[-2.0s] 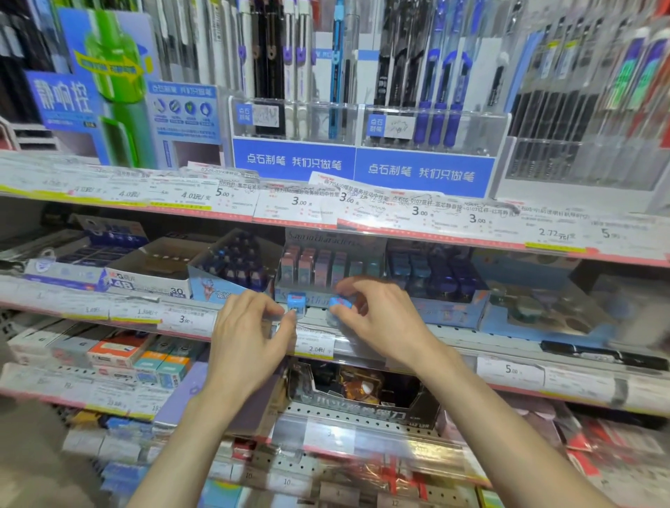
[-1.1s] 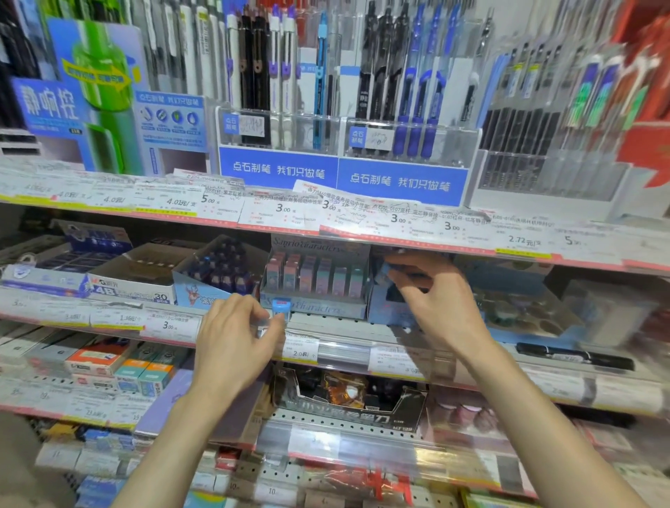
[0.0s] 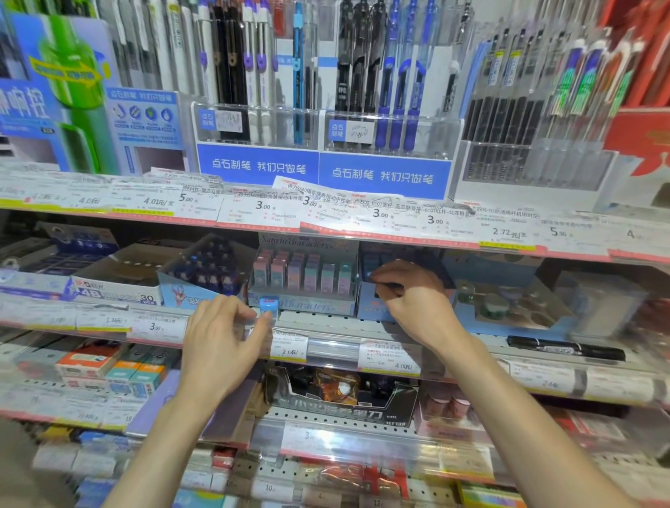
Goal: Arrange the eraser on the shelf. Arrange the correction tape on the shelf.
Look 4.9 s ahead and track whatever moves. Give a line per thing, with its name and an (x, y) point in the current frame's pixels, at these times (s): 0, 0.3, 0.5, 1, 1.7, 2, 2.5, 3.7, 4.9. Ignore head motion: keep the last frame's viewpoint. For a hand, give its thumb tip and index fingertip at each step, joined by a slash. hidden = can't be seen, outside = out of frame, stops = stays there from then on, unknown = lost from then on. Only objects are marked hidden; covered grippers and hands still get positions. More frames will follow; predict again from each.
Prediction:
small blue eraser: (269, 307) (269, 307) (269, 307) (269, 307) (265, 307) (288, 299) (403, 281) (395, 285) hidden
left hand: (266, 316)/(250, 326) (265, 316)/(250, 326) (265, 316)/(250, 325) (255, 320)/(252, 321) (244, 320)/(244, 323) (247, 321)/(246, 322) (337, 322)/(333, 321) (362, 322)/(349, 324) (337, 374)/(339, 357)
right hand: (383, 286)/(373, 283) (386, 285)/(376, 279) (387, 285)/(378, 277) (348, 276)/(345, 267) (264, 305)/(265, 298) (288, 298)/(288, 288) (403, 287)/(396, 275) (394, 281)/(396, 277) (414, 382)/(419, 365)

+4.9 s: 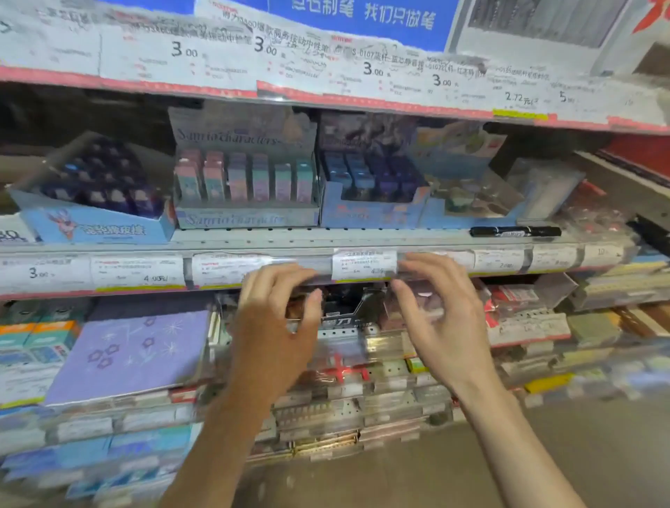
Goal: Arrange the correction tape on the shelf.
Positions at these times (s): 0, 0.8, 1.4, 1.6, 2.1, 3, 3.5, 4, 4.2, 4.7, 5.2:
correction tape in clear and red pack: (513, 295) (513, 295) (532, 295) (525, 295) (539, 291) outside outside (660, 180) (666, 177) outside outside
correction tape in clear and red pack: (508, 317) (508, 317) (508, 317) (508, 317) (508, 317) (508, 317) (508, 317) (508, 317) (508, 317) (508, 317) (507, 304)
left hand: (314, 290)/(312, 273) (491, 340)/(487, 330) (518, 306)/(509, 288) (520, 305)/(505, 287) (526, 305)/(510, 287) (629, 278)/(618, 253) (578, 207)/(582, 169) (569, 211)/(569, 177) (574, 208)/(576, 172) (591, 238)/(582, 217) (524, 320)/(520, 314)
right hand: (398, 284)/(401, 266) (535, 335)/(524, 325) (551, 306)/(539, 283) (546, 307)/(529, 289) (551, 302)/(541, 281) outside/(657, 256) (663, 218)/outside (633, 196)/(644, 195) (628, 194)/(641, 192) (647, 237)/(635, 229) (567, 300)/(557, 297)

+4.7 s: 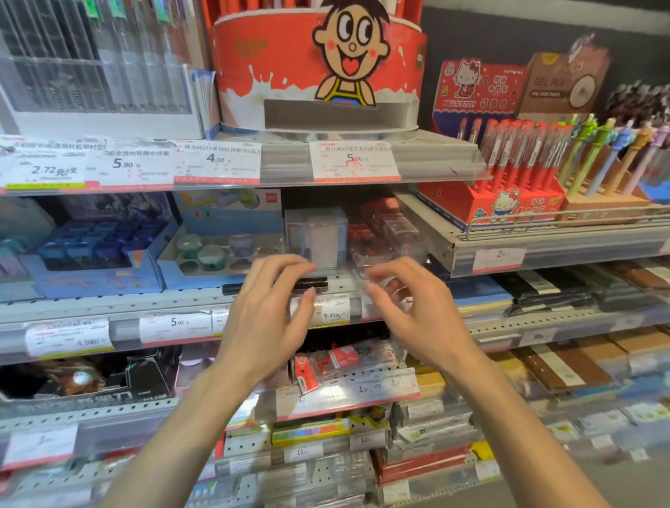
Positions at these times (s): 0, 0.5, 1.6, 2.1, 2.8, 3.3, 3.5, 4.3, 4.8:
correction tape in clear and red pack: (339, 360) (339, 361) (355, 356) (355, 359) (387, 238) (371, 225) (366, 228) stops
left hand: (309, 291)/(308, 268) (309, 384)/(310, 376) (333, 372)/(329, 345) (325, 377)/(325, 348) (314, 259)/(314, 234) (309, 257)/(315, 222) (310, 259)/(316, 222) (302, 257)/(317, 220) (246, 276)/(250, 264)
right hand: (370, 285)/(367, 276) (372, 356)/(368, 352) (374, 364)/(384, 325) (378, 382)/(386, 343) (403, 272)/(418, 249) (358, 247)/(382, 237) (359, 252)/(371, 237) (357, 249)/(368, 232) (315, 265)/(317, 254)

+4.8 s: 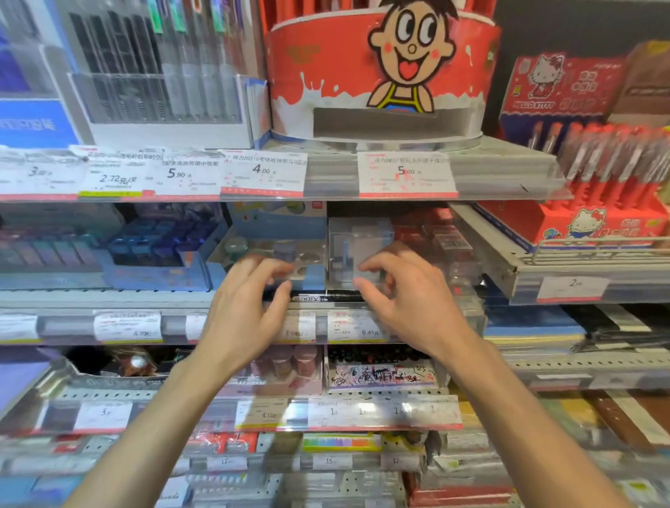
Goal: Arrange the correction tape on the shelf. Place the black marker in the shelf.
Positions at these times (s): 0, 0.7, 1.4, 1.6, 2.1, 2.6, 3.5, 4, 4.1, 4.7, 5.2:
black marker: (319, 299) (302, 295) (289, 292) (293, 334) (363, 413) (405, 376) (392, 360) hidden hidden hidden hidden
left hand: (286, 284)/(290, 272) (268, 289)/(271, 286) (244, 296)/(245, 293) (247, 339)/(248, 335) (325, 397)/(324, 384) (327, 368)/(328, 349) (323, 366)/(326, 351) (325, 367)/(329, 351) (324, 371)/(328, 353) (300, 465)/(298, 435) (165, 479)/(172, 465)
right hand: (356, 279)/(359, 267) (335, 292)/(352, 297) (326, 284)/(328, 283) (328, 326)/(330, 325) (404, 436)/(399, 425) (415, 398)/(421, 398) (386, 356)/(395, 366) (390, 358)/(400, 367) (392, 366)/(402, 359) (380, 460)/(384, 438) (246, 498)/(255, 481)

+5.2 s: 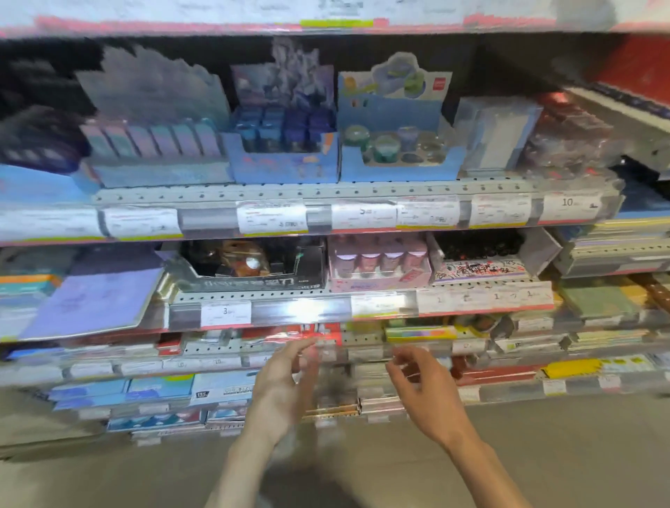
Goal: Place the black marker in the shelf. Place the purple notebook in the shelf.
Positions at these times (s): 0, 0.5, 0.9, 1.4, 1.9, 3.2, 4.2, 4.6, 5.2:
purple flowered notebook: (99, 293) (99, 293) (99, 293) (113, 296) (115, 297) (101, 312) (72, 352) (102, 336) (400, 343)
left hand: (317, 355)/(323, 343) (158, 333)/(161, 332) (34, 303)/(42, 294) (31, 310)/(45, 301) (25, 308)/(27, 286) (27, 290)/(26, 291) outside (14, 353)/outside (334, 351)/(320, 345)
right hand: (389, 366)/(390, 354) (245, 344)/(242, 342) (161, 297)/(154, 304) (131, 291)/(142, 279) (145, 301)/(155, 289) (122, 303)/(137, 285) (74, 368)/(100, 373) (111, 357)/(133, 365) (477, 387)/(478, 385)

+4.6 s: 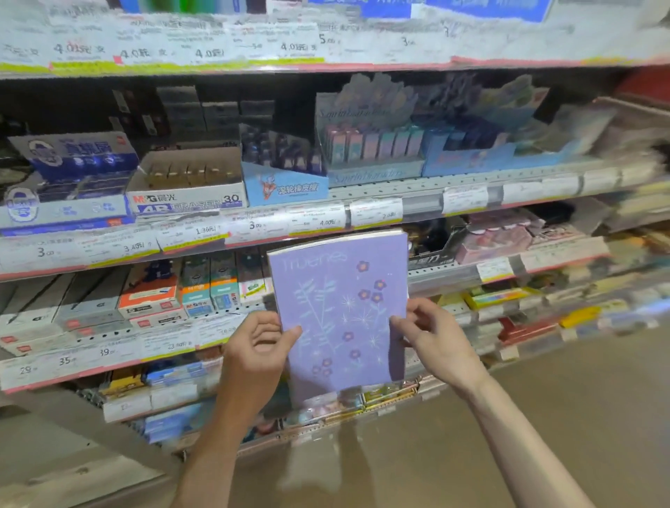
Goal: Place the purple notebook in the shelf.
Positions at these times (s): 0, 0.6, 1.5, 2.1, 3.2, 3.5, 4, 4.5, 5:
purple flowered notebook: (341, 314) (622, 272) outside outside outside outside outside outside (668, 171)
left hand: (298, 332)/(286, 333) (571, 279)/(557, 277) outside outside outside outside outside (664, 187)/(654, 180) (644, 197)/(647, 186)
right hand: (392, 318)/(396, 325) (669, 283)/(663, 284) outside outside outside outside outside outside outside/(669, 168)

